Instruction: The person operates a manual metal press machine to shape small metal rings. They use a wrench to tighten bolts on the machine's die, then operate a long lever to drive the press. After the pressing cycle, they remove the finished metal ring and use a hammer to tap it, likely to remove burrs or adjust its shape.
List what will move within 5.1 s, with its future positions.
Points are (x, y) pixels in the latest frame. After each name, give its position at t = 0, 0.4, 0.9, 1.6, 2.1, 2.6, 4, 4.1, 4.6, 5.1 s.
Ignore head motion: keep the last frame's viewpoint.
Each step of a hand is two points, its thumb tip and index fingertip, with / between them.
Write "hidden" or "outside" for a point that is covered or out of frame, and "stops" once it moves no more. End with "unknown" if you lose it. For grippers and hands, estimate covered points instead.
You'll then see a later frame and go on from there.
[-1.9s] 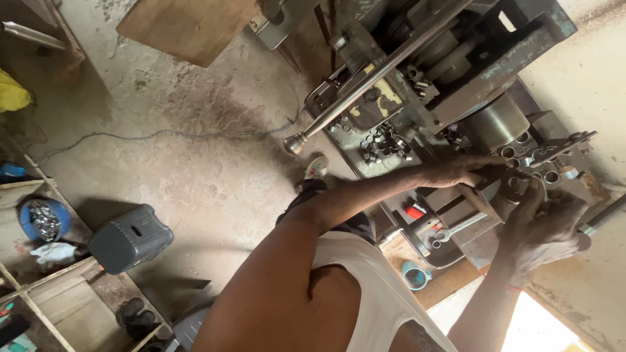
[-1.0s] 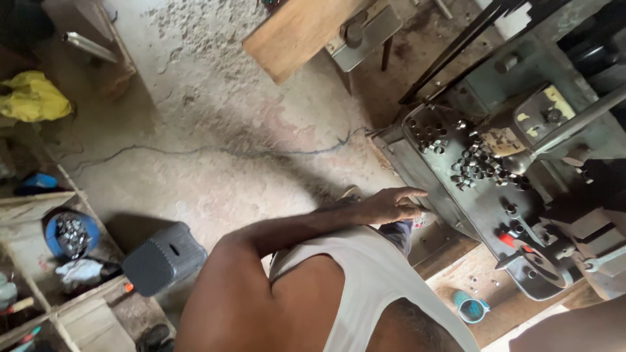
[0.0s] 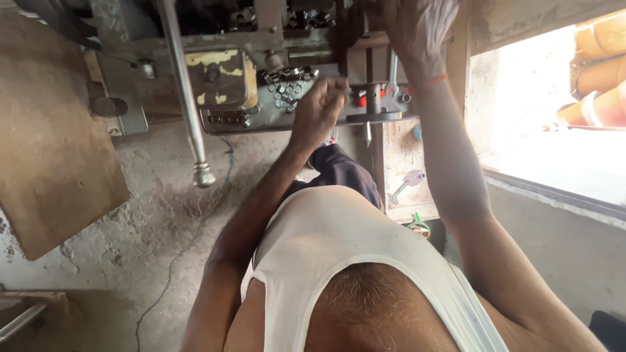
silver open-ended wrench: (393, 70) (393, 70) (393, 70) (416, 71) (438, 48) (393, 23) (367, 11) (366, 10) (364, 12) (363, 4)
left hand: (346, 97)/(348, 88) (399, 45)/(393, 27) (387, 32)/(389, 20) (381, 30)/(380, 18) (360, 18)/(367, 27) (372, 15)/(372, 32) (353, 89)/(358, 90) (351, 89)/(356, 89) (347, 74)/(344, 71) (341, 97)/(337, 65)

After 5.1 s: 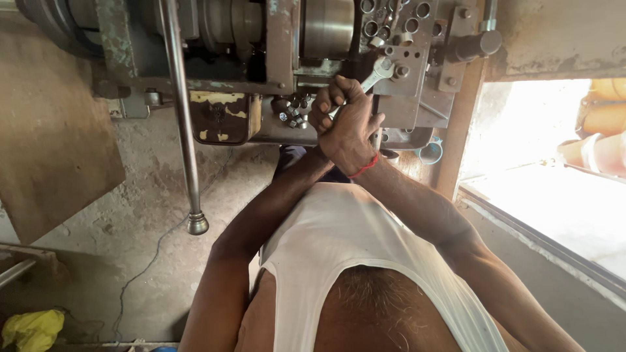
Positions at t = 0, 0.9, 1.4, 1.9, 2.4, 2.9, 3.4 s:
silver open-ended wrench: (360, 91) (385, 95) (375, 90) (371, 90) (369, 98) (452, 105) (421, 137)
left hand: (342, 123)/(338, 93) (372, 121)/(362, 84) (366, 133)/(362, 88) (376, 130)/(368, 91) (362, 127)/(369, 115) (349, 127)/(352, 95) (258, 170)/(246, 159)
right hand: (344, 76)/(341, 100) (389, 87)/(381, 113) (379, 84)/(383, 115) (348, 116)/(361, 117) (343, 115)/(354, 116) (431, 112)/(403, 136) (401, 139)/(397, 141)

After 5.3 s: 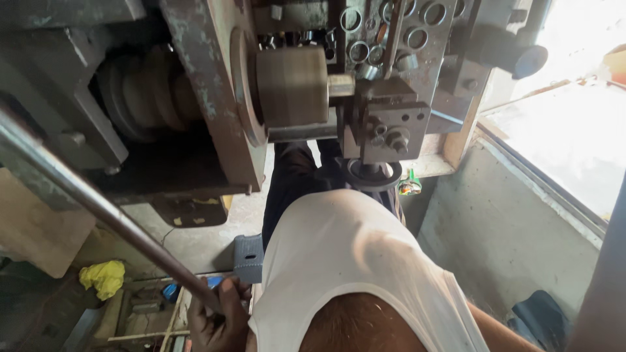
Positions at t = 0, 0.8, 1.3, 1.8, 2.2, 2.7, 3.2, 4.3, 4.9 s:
long steel lever with knob end: (103, 210) (92, 226) (97, 241) (182, 315) (220, 320) (218, 331) (128, 225) (63, 168) (53, 166)
grey steel lever with round hub: hidden hidden (587, 120) (535, 160) (534, 182) (537, 182) (548, 181) stops
dark metal handwheel: (372, 174) (372, 174) (372, 174) (372, 174) (372, 174) (372, 174) (372, 174) (404, 181) (395, 175)
left hand: (228, 284)/(233, 280) (216, 296)/(200, 294) (218, 307)/(195, 303) (243, 326)/(202, 317) (260, 328)/(219, 322) (269, 341)/(221, 334) outside/(89, 338) outside/(13, 344) outside

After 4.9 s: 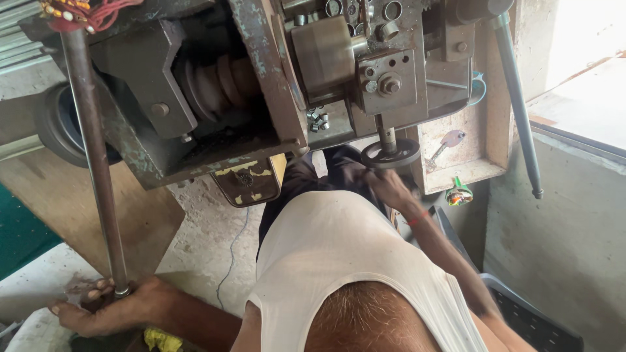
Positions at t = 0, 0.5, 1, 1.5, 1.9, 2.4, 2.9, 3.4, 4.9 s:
left hand: (61, 314)/(51, 301) (66, 312)/(70, 295) (64, 315)/(57, 303) (70, 315)/(59, 299) (61, 314)/(57, 301) (63, 310)/(62, 299) (64, 311)/(54, 302) (61, 311)/(56, 300) (84, 303)/(89, 294)
right hand: (369, 175)/(365, 176) (414, 157)/(409, 157) (371, 163)/(366, 161) (379, 168)/(370, 171) (406, 161)/(378, 172) (415, 160)/(392, 172) (420, 156)/(399, 161) (427, 153)/(406, 159) (373, 162)/(373, 155)

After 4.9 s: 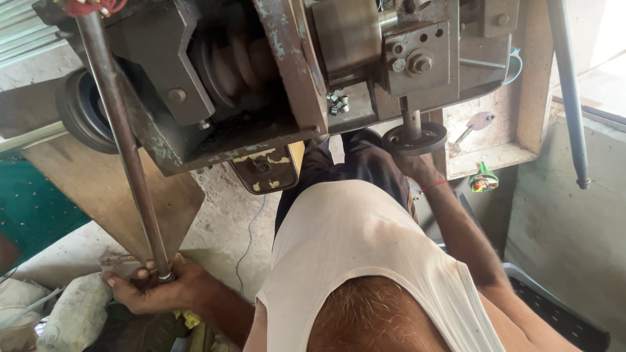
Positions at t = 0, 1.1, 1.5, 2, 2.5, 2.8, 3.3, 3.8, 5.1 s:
long steel lever with knob end: (126, 145) (119, 145) (118, 147) (117, 147) (115, 146) (115, 144) (112, 145) (116, 149) (163, 219)
grey steel lever with round hub: (568, 92) (568, 92) (568, 92) (568, 92) (568, 92) (568, 92) (568, 92) (568, 92) (542, 74)
dark metal handwheel: (414, 138) (418, 134) (416, 137) (416, 135) (418, 137) (419, 134) (411, 137) (399, 136) (395, 128)
left hand: (108, 281)/(113, 272) (91, 282)/(92, 275) (90, 282)/(90, 275) (97, 282)/(89, 273) (97, 285)/(83, 277) (97, 284)/(87, 277) (85, 286)/(99, 275) (101, 276)/(102, 263) (190, 242)/(162, 229)
right hand: (392, 148)/(392, 140) (411, 149)/(396, 155) (447, 147)/(418, 148) (465, 146)/(424, 152) (473, 143)/(429, 155) (463, 137)/(434, 155) (424, 150)/(417, 151) (395, 151)/(380, 157) (509, 88)/(539, 83)

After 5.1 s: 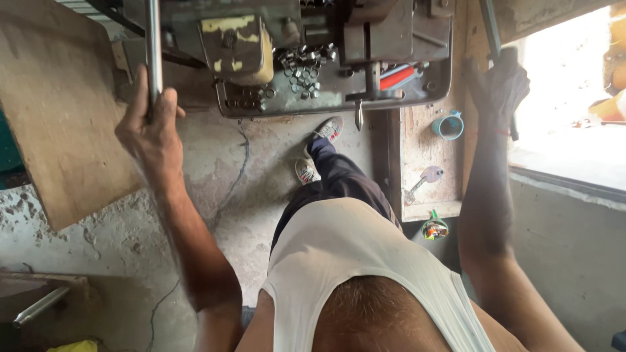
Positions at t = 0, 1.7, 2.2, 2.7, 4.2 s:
long steel lever with knob end: (154, 49) (130, 15) (134, 76) hidden (146, 19)
grey steel lever with round hub: (495, 49) outside stops
left hand: (170, 90)/(145, 65) (149, 79)/(147, 90) (142, 101)/(148, 112) (140, 105)/(137, 119) (136, 78)/(138, 85)

